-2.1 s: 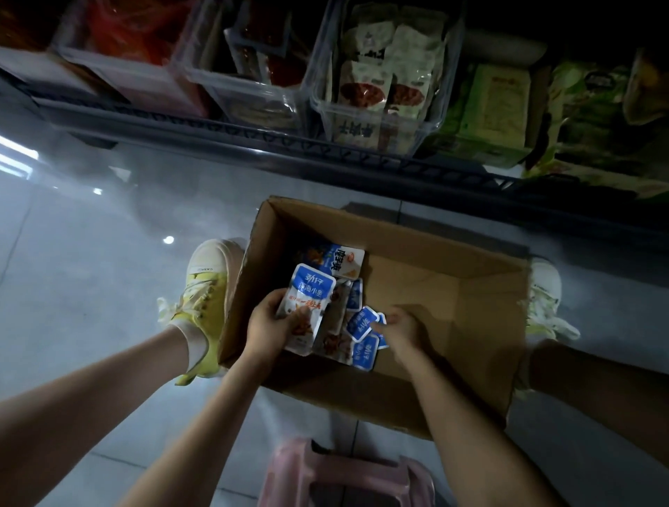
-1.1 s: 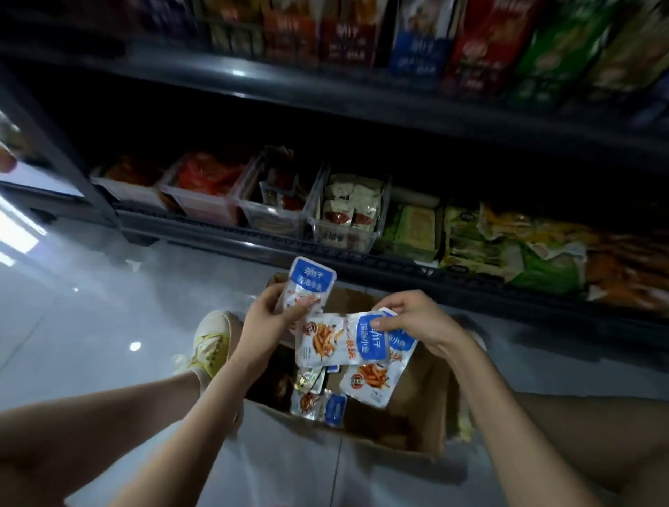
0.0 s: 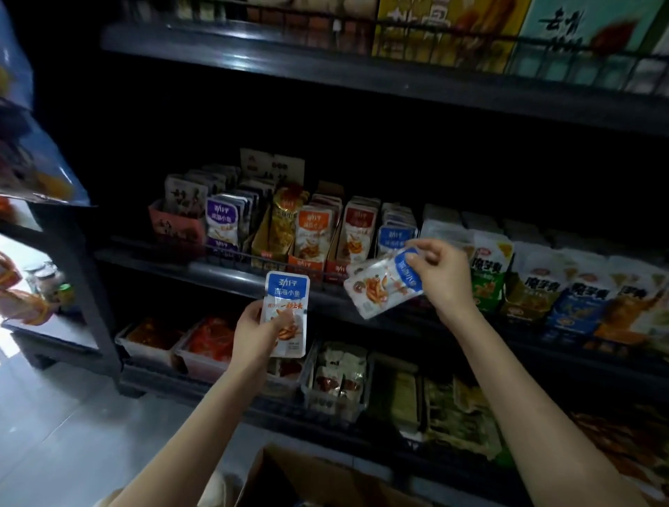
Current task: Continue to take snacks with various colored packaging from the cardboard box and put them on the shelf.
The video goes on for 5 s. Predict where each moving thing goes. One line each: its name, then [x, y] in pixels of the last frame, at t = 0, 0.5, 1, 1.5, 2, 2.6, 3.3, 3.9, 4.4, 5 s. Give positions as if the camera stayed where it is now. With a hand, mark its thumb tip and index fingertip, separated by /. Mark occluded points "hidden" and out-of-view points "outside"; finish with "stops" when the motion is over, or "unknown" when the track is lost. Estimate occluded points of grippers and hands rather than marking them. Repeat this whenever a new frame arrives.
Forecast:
blue-and-white fish snack packet: [284, 314] [309, 291] [316, 288] [362, 274] [398, 246] [395, 259] [395, 252] stops
bunch of blue-and-white fish snack packets: [387, 282] [397, 249] [397, 258] [399, 259] hidden hidden hidden hidden hidden hidden
open brown cardboard box: [329, 484] [329, 484] [329, 484] [329, 484] [329, 484] [329, 484] [329, 484] [307, 496] outside outside
left hand: [291, 312]/[281, 302] [310, 285]/[300, 274] [319, 281]/[309, 270] [361, 273]/[361, 255] [308, 288]/[301, 265] [307, 301]/[317, 264] outside/[232, 498] outside/[227, 505] outside/[227, 505] outside/[284, 485]
right hand: [408, 253]/[404, 245] [397, 218]/[391, 216] [392, 241]/[390, 224] [382, 246]/[386, 214] [409, 224]/[407, 210] [409, 256]/[413, 238] outside outside outside outside

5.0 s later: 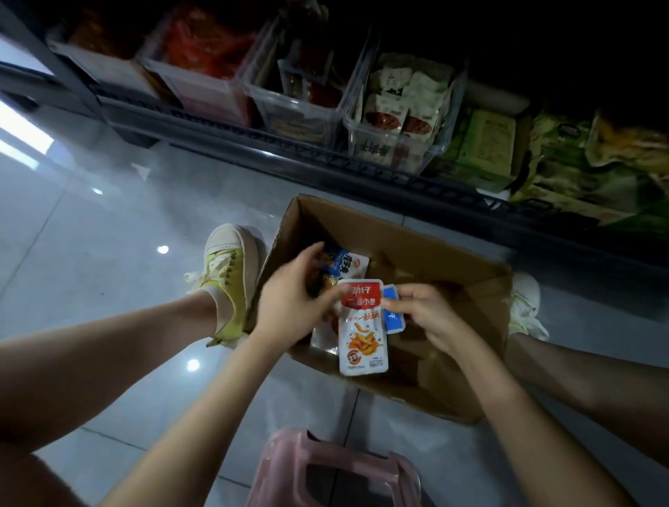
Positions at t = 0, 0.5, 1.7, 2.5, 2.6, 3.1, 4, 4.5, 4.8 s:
red-and-white fish snack packet: [362, 326] [268, 286] [329, 270] [390, 258] [395, 251] [452, 138] outside outside outside
blue-and-white fish snack packet: [366, 312] [265, 272] [326, 246] [380, 219] [385, 209] [495, 99] outside outside outside
blue-and-white fish snack packet: [327, 337] [327, 337] [428, 210] [460, 210] [456, 206] [550, 109] hidden outside outside
left hand: [345, 282]/[324, 239] [259, 273]/[250, 255] [306, 253]/[298, 233] [374, 213]/[375, 183] [378, 203]/[381, 172] [426, 76]/[416, 36] outside outside outside
right hand: [380, 303]/[375, 298] [375, 324]/[376, 314] [448, 232]/[453, 229] [472, 172]/[467, 127] [470, 160]/[470, 116] [590, 43]/[583, 32] unknown

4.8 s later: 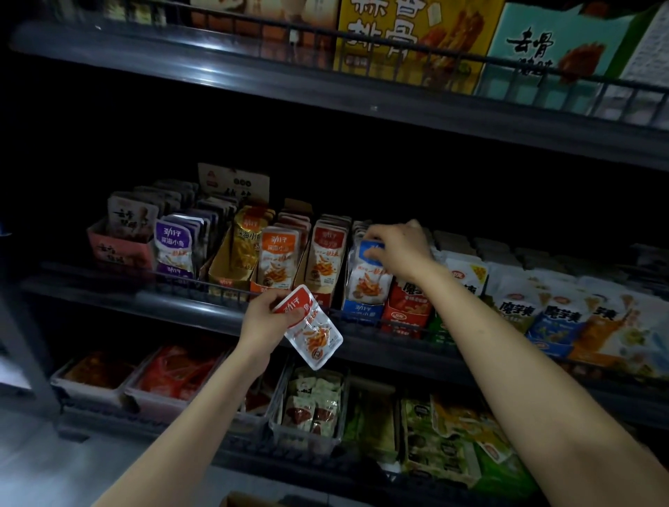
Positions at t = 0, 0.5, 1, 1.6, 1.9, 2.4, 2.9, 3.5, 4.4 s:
red-and-white fish snack packet: [308, 326] [307, 332] [305, 328] [324, 277] [325, 242] [327, 261] [324, 263] [323, 270] [321, 269]
blue-and-white fish snack packet: [369, 273] [365, 286] stops
left hand: [302, 308]/[300, 296] [300, 314]/[300, 304] [300, 308]/[298, 298] [271, 284]/[263, 282] [286, 289]/[269, 280] [302, 303]/[285, 282] [304, 292]/[281, 273] [303, 295]/[284, 293] [303, 299]/[280, 293]
right hand: [365, 244]/[365, 231] [356, 265]/[361, 249] [362, 255]/[362, 239] [335, 248]/[336, 240] [339, 215]/[340, 207] [335, 242]/[339, 235] [336, 237]/[340, 231] [340, 232]/[340, 223] [315, 280]/[323, 215]

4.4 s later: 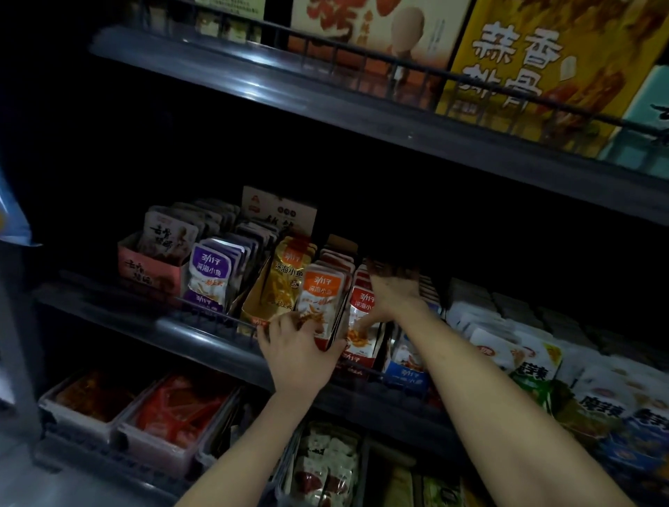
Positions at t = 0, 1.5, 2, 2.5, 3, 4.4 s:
red-and-white fish snack packet: [363, 319] [365, 309] [366, 305] [364, 309] [365, 305] [368, 310]
right hand: [356, 330]/[371, 258] [362, 300]/[369, 253] [362, 306]/[376, 249] [359, 304]/[374, 261] [361, 296]/[372, 260] [360, 293]/[376, 260]

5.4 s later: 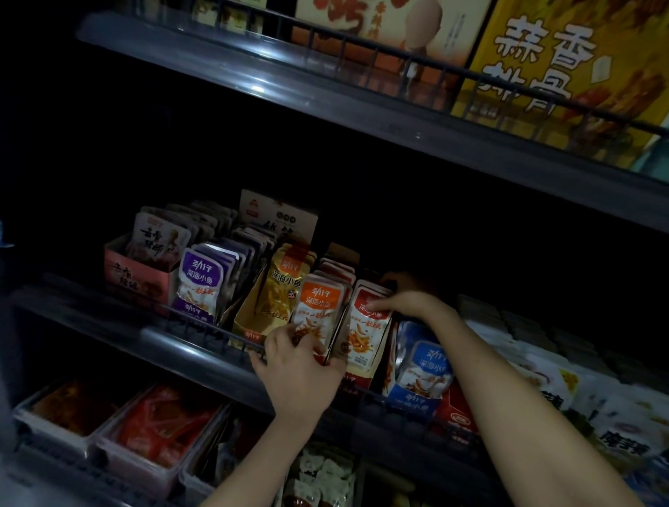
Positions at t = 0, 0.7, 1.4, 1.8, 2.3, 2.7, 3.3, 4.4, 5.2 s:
left hand: [332, 366]/[318, 359] [325, 361]/[310, 353] outside outside outside outside outside outside [533, 493]/[517, 469]
right hand: [367, 307]/[379, 277] [375, 305]/[384, 276] outside outside unknown

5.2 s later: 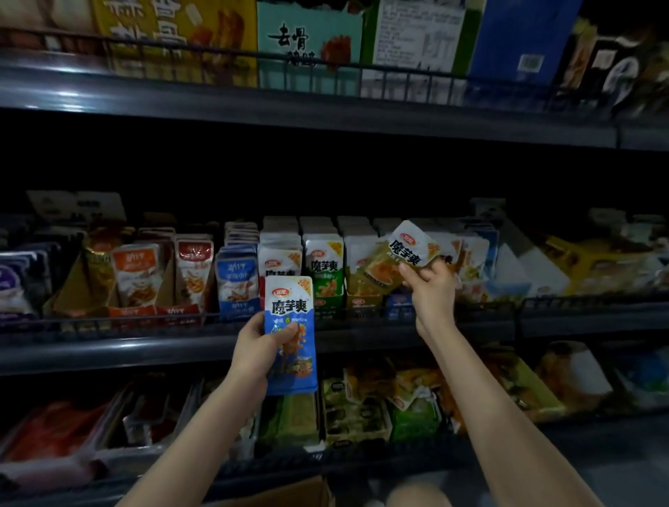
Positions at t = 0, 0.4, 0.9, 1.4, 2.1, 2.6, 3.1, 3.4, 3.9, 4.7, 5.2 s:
blue konjac snack packets: [290, 335] [300, 325] [304, 325] [305, 321] [307, 321] [308, 323] [307, 324] [305, 324] [309, 322] [290, 306] [435, 257]
gold konjac snack packet: [396, 259] [384, 261] [381, 263] [380, 263] [373, 268] stops
left hand: [297, 323]/[290, 315] [305, 317]/[298, 307] [310, 318]/[303, 307] [310, 313]/[304, 304] [312, 315]/[306, 305] [314, 318]/[307, 307] [314, 318]/[306, 306] [311, 320]/[305, 308] [314, 320]/[309, 307] [281, 318]/[278, 298] [371, 278]/[369, 260]
right hand: [402, 265]/[408, 258] [388, 264]/[392, 260] [383, 267]/[389, 258] [386, 266]/[395, 263] [382, 267]/[380, 256] [372, 268]/[370, 258] [377, 274]/[378, 274] [369, 266]/[378, 272] [372, 268]/[392, 257] [309, 300]/[308, 290] [446, 257]/[447, 249]

